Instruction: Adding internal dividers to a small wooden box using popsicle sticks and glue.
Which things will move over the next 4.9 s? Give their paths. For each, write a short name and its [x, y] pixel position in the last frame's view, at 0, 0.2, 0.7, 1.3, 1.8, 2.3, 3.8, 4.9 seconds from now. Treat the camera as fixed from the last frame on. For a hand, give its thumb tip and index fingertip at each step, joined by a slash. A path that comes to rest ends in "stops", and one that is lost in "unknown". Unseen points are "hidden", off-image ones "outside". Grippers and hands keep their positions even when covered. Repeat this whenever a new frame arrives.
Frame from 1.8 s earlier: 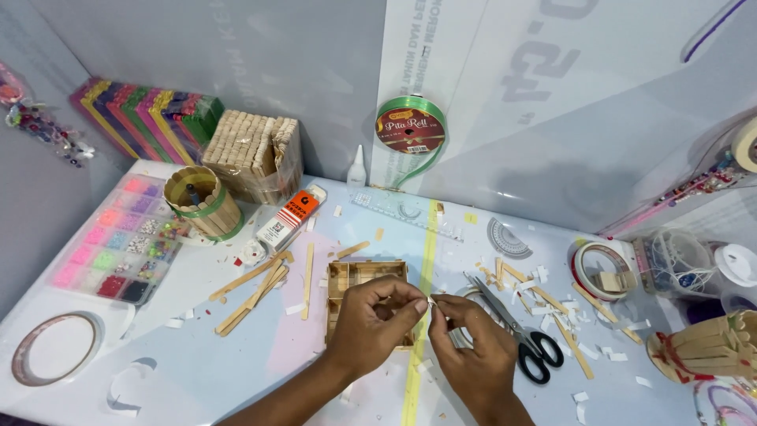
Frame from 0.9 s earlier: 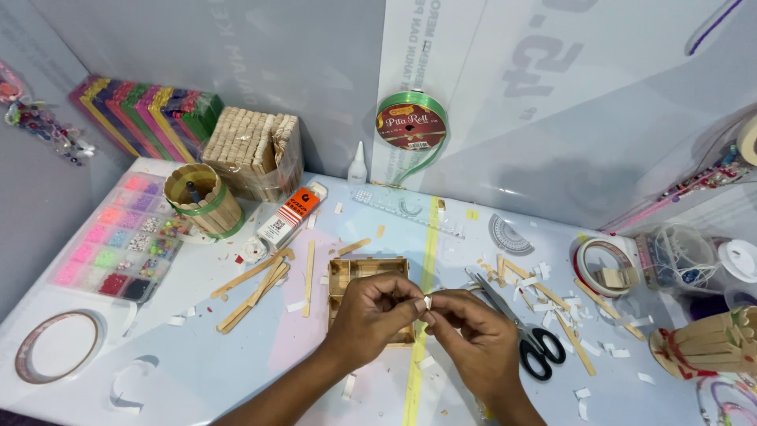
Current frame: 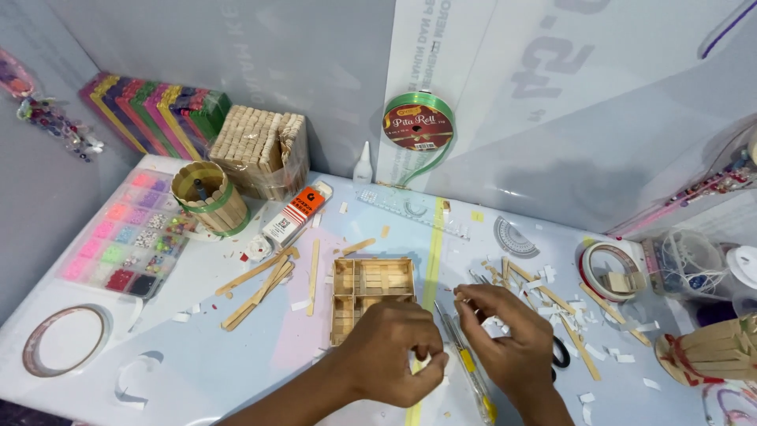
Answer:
short popsicle-stick piece: [460, 295] [455, 295] [441, 304] [443, 300] [443, 303] [442, 310] [399, 297] [402, 295]
left hand: [444, 357]/[430, 363] [430, 316]/[423, 317] [438, 307]/[445, 294] [437, 307]/[438, 291] [441, 311]/[438, 290] [444, 313]/[444, 305] [387, 299]/[393, 298] [392, 297]/[393, 297]
right hand: [459, 306]/[461, 291] [453, 305]/[454, 290] [446, 314]/[445, 295] [461, 307]/[454, 301] [460, 304]/[453, 309] [449, 308]/[444, 309] [416, 301]/[415, 301] [414, 308]/[425, 318]

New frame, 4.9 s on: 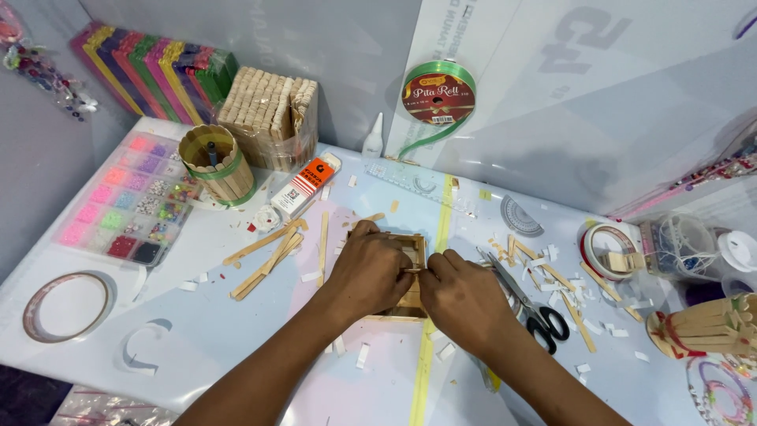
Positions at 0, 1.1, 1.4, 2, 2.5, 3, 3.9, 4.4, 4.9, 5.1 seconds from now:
left hand: [405, 272]/[406, 271] [403, 271]/[382, 285] [401, 271]/[379, 279] [409, 270]/[386, 286] [407, 269]/[382, 283] [410, 276]/[405, 283] [411, 273]/[415, 269] stops
right hand: [426, 283]/[437, 293] [439, 285]/[437, 295] [436, 282]/[424, 275] [439, 285]/[421, 275] [436, 283]/[422, 276] [435, 284]/[426, 278] [441, 280]/[430, 275] [443, 271]/[435, 272] stops

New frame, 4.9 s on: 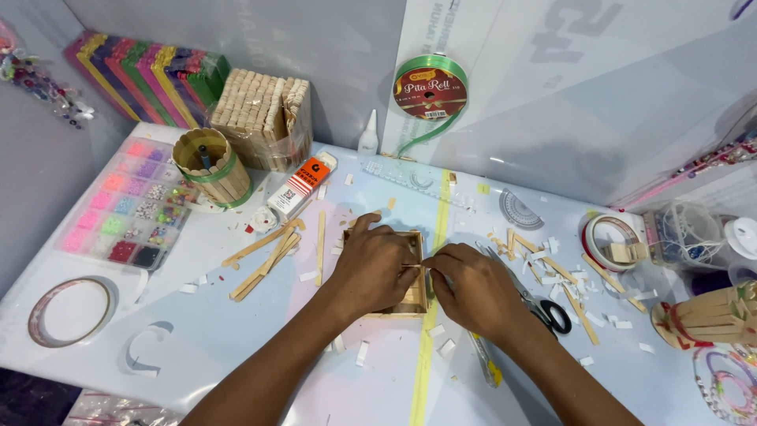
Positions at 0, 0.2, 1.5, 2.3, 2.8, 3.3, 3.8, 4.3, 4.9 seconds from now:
small popsicle-stick box: [387, 273] [387, 273] [387, 273] [440, 220] [442, 230] [433, 226] [425, 230] [426, 232] [427, 237]
wooden divider panel: hidden hidden [391, 264] [449, 228] [457, 229] [448, 225] [440, 229] hidden hidden
left hand: [411, 271]/[413, 263] [409, 276]/[413, 262] [342, 223]/[332, 219] [399, 231]/[387, 173] [412, 246]/[397, 179] [407, 242]/[387, 178] [388, 215]/[400, 199] [389, 225]/[392, 178] [334, 193]/[330, 152]
right hand: [434, 270]/[429, 270] [434, 268]/[429, 265] [422, 255]/[429, 238] [470, 243]/[485, 226] [477, 246]/[487, 230] [467, 258]/[467, 227] [459, 259]/[459, 239] [466, 265]/[473, 238] [460, 265]/[460, 252]

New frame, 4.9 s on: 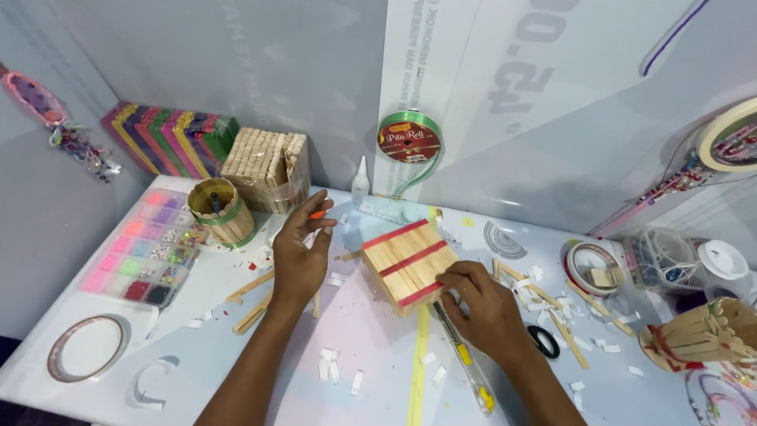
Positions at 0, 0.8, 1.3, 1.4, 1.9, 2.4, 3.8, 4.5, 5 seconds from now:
small popsicle-stick box: [412, 265] [402, 268] [404, 269] [404, 269] [402, 267] [400, 262] [403, 272] [403, 286] [404, 288]
wooden divider panel: hidden [413, 263] [414, 265] [413, 265] [411, 261] [412, 257] [410, 268] [405, 279] [414, 278]
left hand: [327, 228]/[323, 193] [387, 255]/[392, 241] [391, 255]/[394, 248] [392, 254]/[394, 245] [390, 251]/[392, 244] [382, 253]/[387, 239] [397, 260]/[396, 245] [394, 284]/[385, 225] [399, 289]/[402, 265]
right hand: [444, 290]/[442, 277] [438, 290]/[433, 280] [405, 302]/[403, 278] [394, 309]/[400, 275] [393, 309]/[401, 287] [417, 297]/[428, 271] [415, 265]/[415, 271] [414, 280]/[416, 286] [438, 280]/[437, 279]

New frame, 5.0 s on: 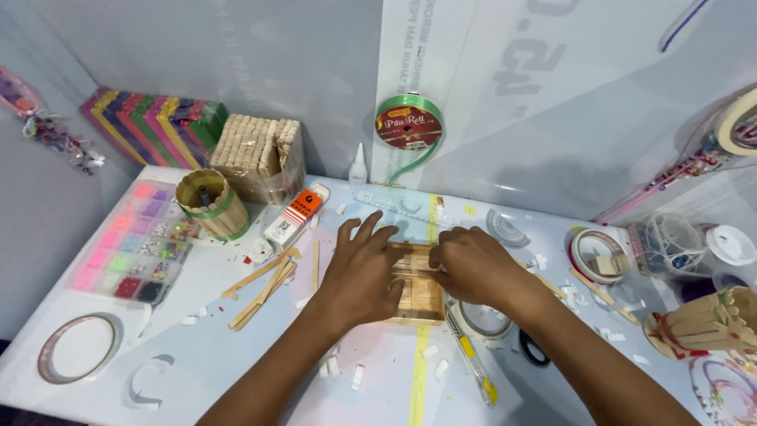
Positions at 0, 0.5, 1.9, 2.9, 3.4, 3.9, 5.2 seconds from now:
wooden divider panel: [415, 272] hidden hidden [415, 268] [411, 269] [418, 245] [535, 215]
left hand: [400, 284]/[402, 258] [397, 288]/[396, 266] [412, 319]/[413, 233] [394, 286]/[406, 240] [406, 313]/[408, 247] [412, 297]/[400, 208] [484, 273]/[493, 256]
right hand: [440, 273]/[439, 272] [438, 277]/[430, 273] [416, 274]/[426, 279] [445, 258]/[445, 253] [426, 277]/[434, 279] [434, 258]/[432, 260] [526, 222]/[521, 219]

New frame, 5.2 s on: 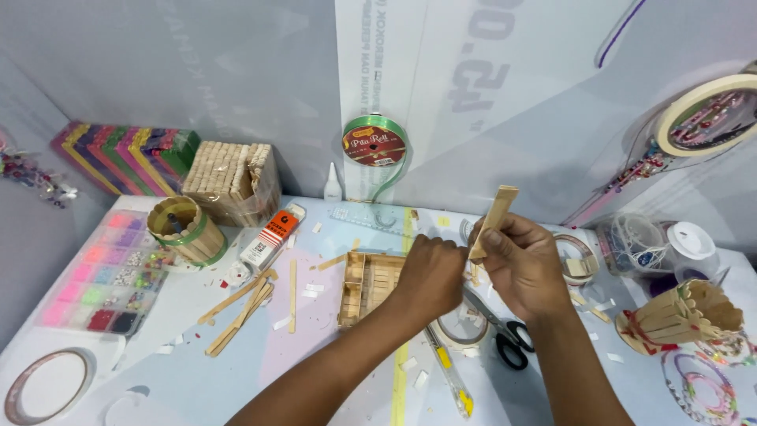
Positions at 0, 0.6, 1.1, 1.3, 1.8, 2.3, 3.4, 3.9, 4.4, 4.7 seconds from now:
wooden divider panel: [493, 222] [475, 223] [431, 216] [424, 219] [413, 230] [388, 259] [389, 268] stops
left hand: [455, 281]/[463, 264] [442, 236]/[446, 238] [424, 248]/[422, 251] [418, 253]/[416, 258] [410, 258]/[410, 269] [390, 237]/[391, 230] [381, 246]/[384, 246] [369, 245]/[376, 246] [371, 254]/[374, 250] [379, 266]/[379, 256]
right hand: [485, 229]/[481, 227] [466, 230]/[466, 228] [439, 251]/[435, 250] [425, 257]/[425, 265] [419, 266]/[419, 273] [406, 289]/[408, 292] [409, 286]/[412, 289] [407, 279]/[408, 283] [414, 267]/[411, 268] [414, 268]/[411, 263]

